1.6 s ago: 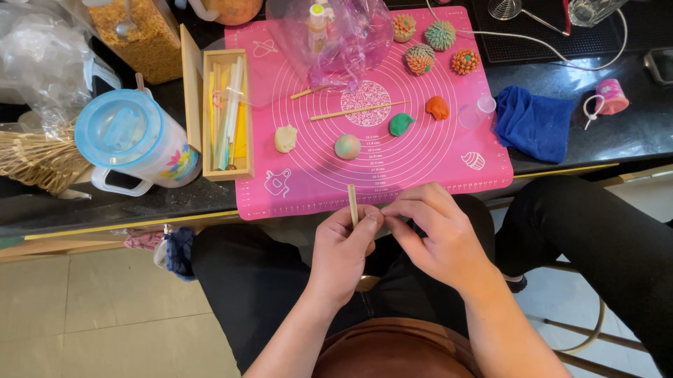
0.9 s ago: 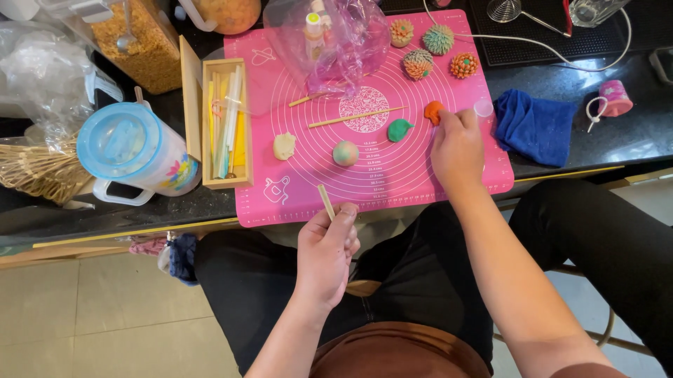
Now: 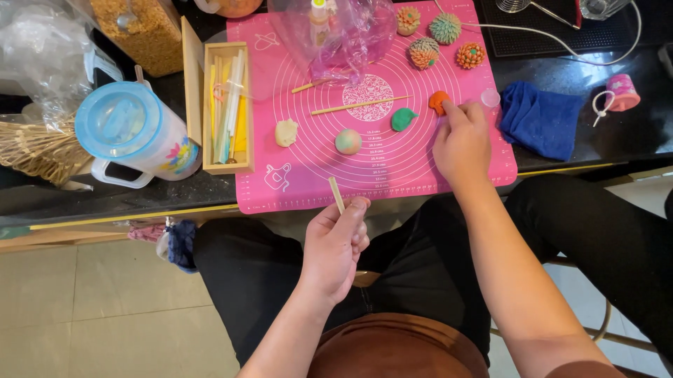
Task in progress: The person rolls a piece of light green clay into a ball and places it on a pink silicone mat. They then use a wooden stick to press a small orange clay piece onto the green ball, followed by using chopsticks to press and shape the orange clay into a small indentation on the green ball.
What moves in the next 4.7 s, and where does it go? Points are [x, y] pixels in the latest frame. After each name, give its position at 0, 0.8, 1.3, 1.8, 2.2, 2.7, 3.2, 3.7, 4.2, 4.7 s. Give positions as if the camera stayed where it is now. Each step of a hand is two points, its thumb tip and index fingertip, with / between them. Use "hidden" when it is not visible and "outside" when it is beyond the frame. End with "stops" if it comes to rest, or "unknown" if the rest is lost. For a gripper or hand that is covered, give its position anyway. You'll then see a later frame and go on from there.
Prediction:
pale hollow stick: [338, 196] [347, 200] [364, 214] [332, 198] [326, 202] [348, 226] [393, 251] [397, 252] stops
small orange clay piece: hidden hidden hidden hidden hidden hidden [400, 253] [405, 253] [410, 253] [415, 252]
left hand: [363, 205]/[370, 203] [373, 208]/[380, 205] [362, 219]/[390, 202] [335, 198]/[340, 184] [324, 198]/[331, 195] [365, 232]/[370, 224] [384, 252]/[391, 237] [385, 254]/[391, 237] [370, 251]/[383, 231] [388, 256]/[393, 233]
right hand: [449, 122]/[445, 106] [375, 217]/[372, 207] [391, 203]/[390, 194] [392, 210]/[393, 189] [380, 220]/[380, 204] [409, 243]/[414, 237] [420, 263]/[408, 253] [413, 256]/[399, 248] [417, 259]/[402, 256] [417, 265]/[415, 247]

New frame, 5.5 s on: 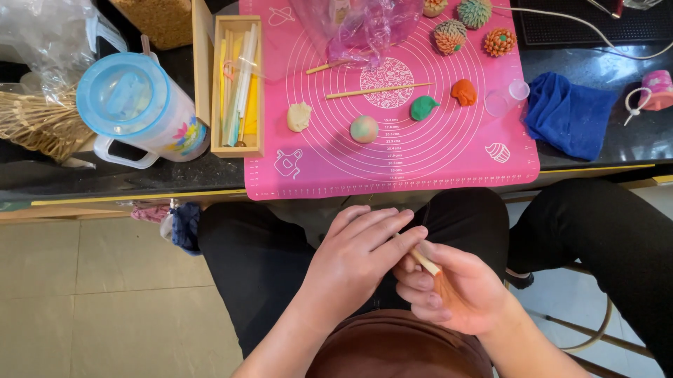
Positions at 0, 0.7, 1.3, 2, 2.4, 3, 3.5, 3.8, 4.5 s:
green and pink clay ball: [364, 129] [365, 130] [385, 212] [433, 332] [435, 332] [428, 317] [426, 315] stops
pale hollow stick: [424, 260] [456, 196] [491, 208] [551, 341] [538, 354] [514, 332] [506, 334] [501, 343] [491, 340]
left hand: [403, 248]/[419, 232] [383, 147]/[354, 125] [408, 227]/[386, 193] [442, 354]/[421, 270] [443, 357]/[427, 274] [437, 344]/[423, 266] stops
right hand: [422, 245]/[423, 268] [451, 210]/[439, 214] [477, 227]/[466, 207] [490, 340]/[494, 307] [483, 345]/[474, 315] [469, 332]/[456, 302] [464, 329]/[452, 304] [462, 331]/[454, 315] [453, 321]/[449, 310]

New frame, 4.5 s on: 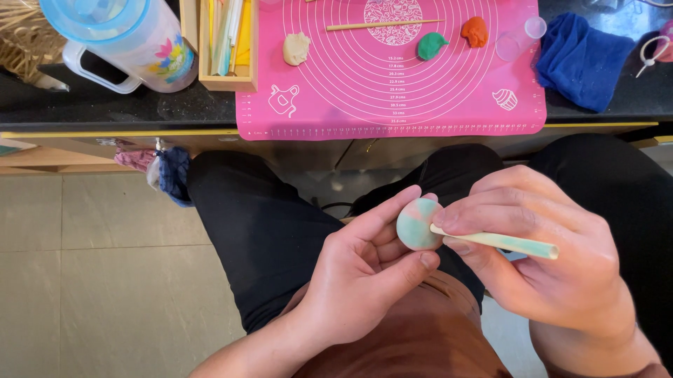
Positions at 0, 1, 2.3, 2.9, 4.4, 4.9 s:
green and pink clay ball: [421, 225] [376, 198] [260, 156] [268, 160] [304, 146] [295, 155]
pale hollow stick: [494, 240] [463, 111] [240, 49] stops
pair of wooden chopsticks: [382, 24] [382, 24] [382, 24] [364, 26] [415, 10] [438, 35]
small orange clay piece: hidden [382, 199] [260, 156] [268, 160] [304, 145] [294, 154]
left hand: [430, 262]/[419, 190] [385, 229]/[375, 169] [241, 165]/[257, 139] [248, 166]/[264, 141] [285, 151]/[299, 133] [277, 157]/[290, 141]
right hand: [454, 230]/[449, 221] [446, 136]/[456, 83] [261, 50]/[239, 43] [359, 28]/[364, 23] [414, 19]/[407, 6] [410, 30]/[409, 47]

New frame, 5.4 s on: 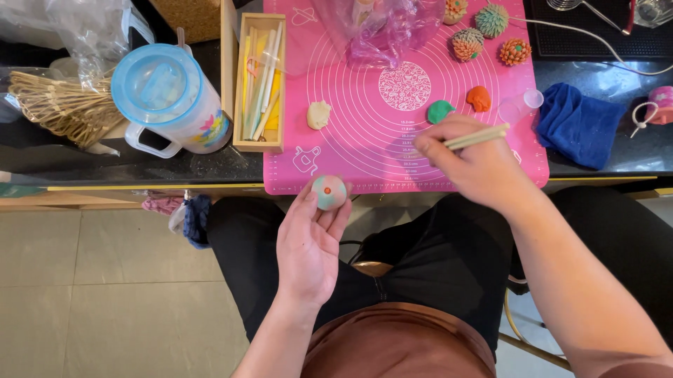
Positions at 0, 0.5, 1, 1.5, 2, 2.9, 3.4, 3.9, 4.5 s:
green and pink clay ball: [328, 192] [377, 188] [364, 208] [396, 217] [425, 254] [452, 315] [458, 311] stops
pair of wooden chopsticks: [459, 142] [462, 251] [525, 177] [597, 169] [573, 264] [580, 335] [591, 331] [591, 331] [583, 336]
small orange clay piece: [327, 190] [375, 189] [363, 209] [396, 218] [426, 256] [461, 324] [467, 320] stops
left hand: [313, 197]/[321, 177] [356, 193]/[370, 172] [343, 212]/[355, 187] [368, 219]/[389, 192] [403, 261]/[421, 225] [445, 344]/[444, 275] [451, 339]/[451, 274] stops
right hand: [418, 140]/[414, 144] [419, 249]/[406, 245] [490, 157]/[483, 160] [604, 147]/[577, 148] [589, 245]/[556, 248] [641, 333]/[602, 328] [639, 325]/[598, 322] [643, 326]/[594, 319] [653, 339]/[603, 326]

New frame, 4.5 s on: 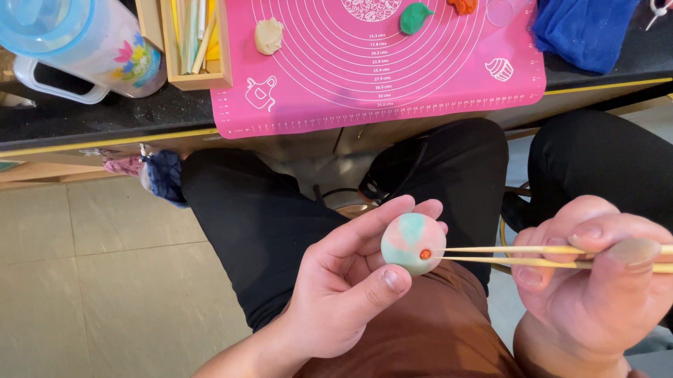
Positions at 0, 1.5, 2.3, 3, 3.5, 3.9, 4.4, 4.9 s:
green and pink clay ball: [413, 244] [414, 246] [406, 243] [405, 243] [405, 237] [403, 226] [385, 191] [374, 199]
pair of wooden chopsticks: [560, 257] [556, 253] [556, 255] [551, 254] [555, 249] [554, 239] [561, 216] [545, 204]
small orange clay piece: [425, 254] [427, 256] [419, 253] [420, 253] [420, 247] [418, 235] [393, 193] [381, 199]
left hand: [404, 277]/[407, 202] [405, 279]/[408, 203] [399, 279]/[400, 209] [404, 283]/[396, 210] [403, 276]/[396, 205] [401, 261]/[394, 194] [382, 216]/[376, 165] [367, 222]/[358, 165]
right hand: [643, 253]/[585, 244] [625, 245]/[583, 241] [623, 239]/[583, 244] [619, 238]/[578, 247] [617, 228]/[568, 240] [597, 215]/[555, 226] [576, 187]/[535, 207] [547, 171]/[507, 189]

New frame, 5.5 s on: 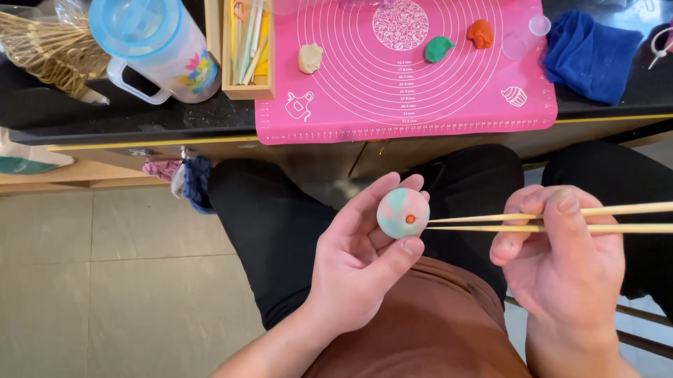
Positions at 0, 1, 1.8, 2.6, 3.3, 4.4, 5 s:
green and pink clay ball: [403, 213] [421, 229] [422, 228] [402, 202] [419, 223] [423, 229] [423, 230]
pair of wooden chopsticks: [554, 222] [568, 243] [567, 241] [556, 261] [575, 245] stops
small orange clay piece: [410, 219] [430, 238] [432, 236] [410, 208] [430, 232] [433, 239] [433, 239]
left hand: [414, 246]/[396, 181] [435, 265]/[417, 198] [438, 262]/[418, 197] [420, 233]/[392, 172] [436, 257]/[412, 192] [439, 266]/[416, 197] [439, 266]/[416, 197]
right hand: [563, 193]/[532, 212] [596, 220]/[553, 231] [593, 217]/[550, 232] [478, 243]/[462, 243] [618, 226]/[577, 229] [604, 221]/[563, 231] [601, 219]/[561, 229]

